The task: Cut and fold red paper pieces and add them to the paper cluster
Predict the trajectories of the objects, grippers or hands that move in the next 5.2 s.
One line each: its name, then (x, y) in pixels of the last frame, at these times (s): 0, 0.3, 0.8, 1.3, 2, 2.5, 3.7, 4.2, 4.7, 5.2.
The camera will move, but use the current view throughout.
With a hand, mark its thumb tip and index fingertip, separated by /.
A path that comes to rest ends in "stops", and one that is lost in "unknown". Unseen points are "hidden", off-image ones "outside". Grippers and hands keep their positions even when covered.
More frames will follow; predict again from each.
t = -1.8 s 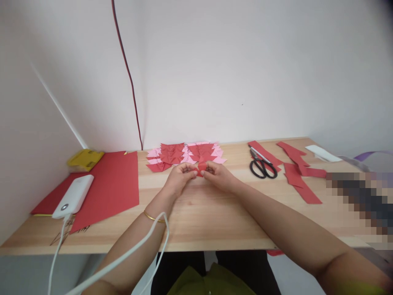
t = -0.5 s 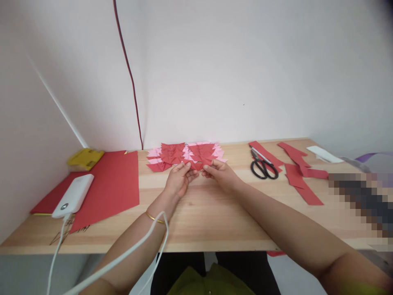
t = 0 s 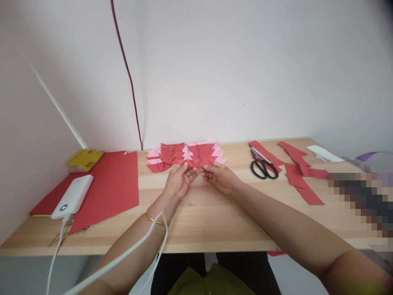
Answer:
white pen with black ends: (261, 156) (261, 156) (261, 156) (260, 152) (259, 149) (223, 154) (221, 179) stops
left hand: (191, 163)/(186, 167) (199, 169)/(194, 169) (200, 170)/(195, 173) (199, 170)/(192, 172) (198, 169)/(190, 174) (197, 168)/(191, 171) (201, 170)/(201, 172) (199, 169)/(197, 171) (202, 170)/(200, 172) (202, 171)/(202, 171)
right hand: (204, 166)/(206, 167) (203, 168)/(204, 170) (203, 170)/(204, 171) (254, 144)/(252, 142) (261, 153)/(267, 151) (216, 156)/(217, 147) (202, 171)/(200, 167) (202, 172)/(199, 169) (205, 171)/(203, 171) (204, 171)/(202, 175)

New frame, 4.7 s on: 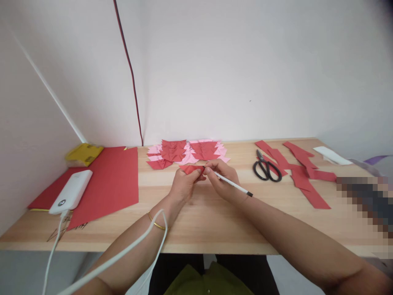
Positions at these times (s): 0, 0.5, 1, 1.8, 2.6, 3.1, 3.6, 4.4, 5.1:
white pen with black ends: (230, 182) (228, 181) (226, 181) (226, 181) (228, 178) (228, 179) (227, 179) (226, 178) (235, 158)
right hand: (207, 170)/(205, 170) (207, 170)/(204, 174) (205, 171)/(204, 173) (205, 171)/(203, 173) (207, 168)/(205, 169) (206, 169)/(204, 169) (206, 170)/(204, 171) (206, 170)/(204, 171) (233, 147)/(229, 141)

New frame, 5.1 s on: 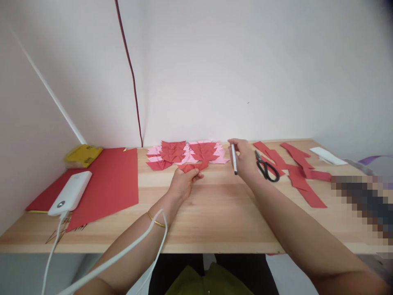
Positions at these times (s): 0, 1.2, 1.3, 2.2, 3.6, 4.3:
small folded red paper piece: (194, 167) (200, 169) (200, 169) (205, 166) (204, 159) (204, 159)
left hand: (201, 169)/(197, 173) (200, 168)/(197, 169) (198, 166)/(195, 168) (194, 163)/(192, 168) (213, 185)/(208, 168) unknown
right hand: (232, 148)/(229, 142) (209, 168)/(212, 172) (209, 169)/(213, 174) (215, 163)/(215, 166) (209, 165)/(206, 166) (211, 167)/(208, 169)

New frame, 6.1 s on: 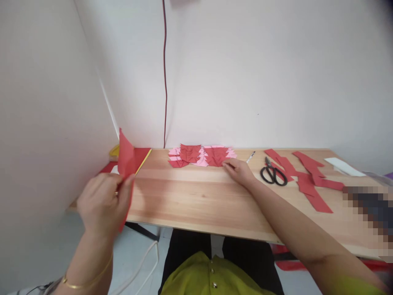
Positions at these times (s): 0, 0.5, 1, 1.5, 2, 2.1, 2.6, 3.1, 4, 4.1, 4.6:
large red paper sheet: (126, 168) (189, 202) (215, 203) (215, 200) (213, 193) (214, 191) (214, 190) (217, 197) (216, 173) stops
left hand: (131, 180)/(126, 187) (211, 227)/(202, 232) (198, 209)/(202, 204) (193, 206)/(199, 192) (189, 187)/(195, 185) (189, 182)/(194, 182) (201, 176)/(197, 178) (199, 191)/(195, 187) (200, 165)/(199, 164) stops
right hand: (225, 165)/(222, 166) (228, 227)/(209, 207) (244, 207)/(237, 206) (248, 205)/(240, 203) (240, 198)/(240, 181) (240, 198)/(241, 181) (240, 197)/(238, 185) (238, 188)/(240, 175) (236, 162)/(234, 166) stops

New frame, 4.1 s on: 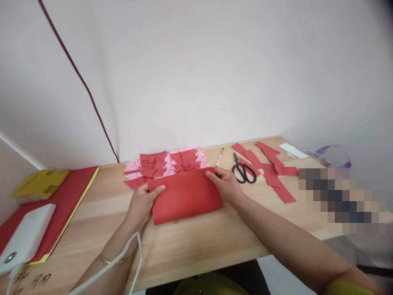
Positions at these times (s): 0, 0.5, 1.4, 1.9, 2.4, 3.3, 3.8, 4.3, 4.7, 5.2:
left hand: (165, 187)/(164, 183) (165, 186)/(164, 182) (167, 188)/(167, 183) (167, 188)/(167, 183) (161, 186)/(163, 183) (162, 189)/(159, 186) (158, 186)/(156, 188) (158, 187)/(154, 190) (158, 186)/(155, 189) (158, 185)/(156, 187)
right hand: (207, 173)/(205, 176) (209, 172)/(206, 176) (209, 173)/(210, 177) (209, 174)/(212, 177) (210, 173)/(213, 176) (209, 174)/(211, 177) (209, 174)/(210, 176) (208, 174)/(209, 178) (208, 174)/(210, 178) (209, 174)/(212, 181)

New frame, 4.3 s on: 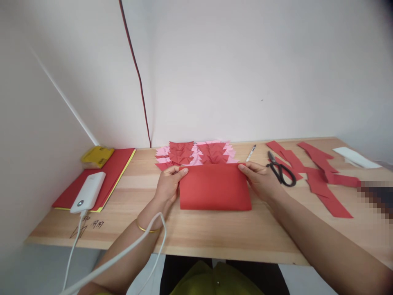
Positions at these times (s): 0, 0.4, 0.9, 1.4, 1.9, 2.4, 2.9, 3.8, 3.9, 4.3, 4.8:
large red paper sheet: (214, 187) (215, 187) (214, 187) (217, 201) (218, 201) (218, 202) (215, 203) (218, 203) stops
left hand: (188, 171)/(184, 173) (188, 169)/(184, 172) (188, 169)/(185, 170) (191, 179)/(187, 185) (190, 182)/(193, 174) (208, 203)/(207, 185) (204, 227)/(206, 182) (205, 228)/(212, 185) (205, 228)/(213, 185) (205, 227)/(212, 185) (205, 230)/(212, 185)
right hand: (240, 166)/(239, 170) (240, 166)/(240, 171) (241, 166)/(243, 174) (236, 178)/(240, 182) (237, 179)/(234, 174) (224, 190)/(226, 186) (226, 216)/(227, 182) (233, 204)/(235, 182) (238, 203)/(240, 182) (207, 265)/(207, 223) (261, 255)/(264, 222)

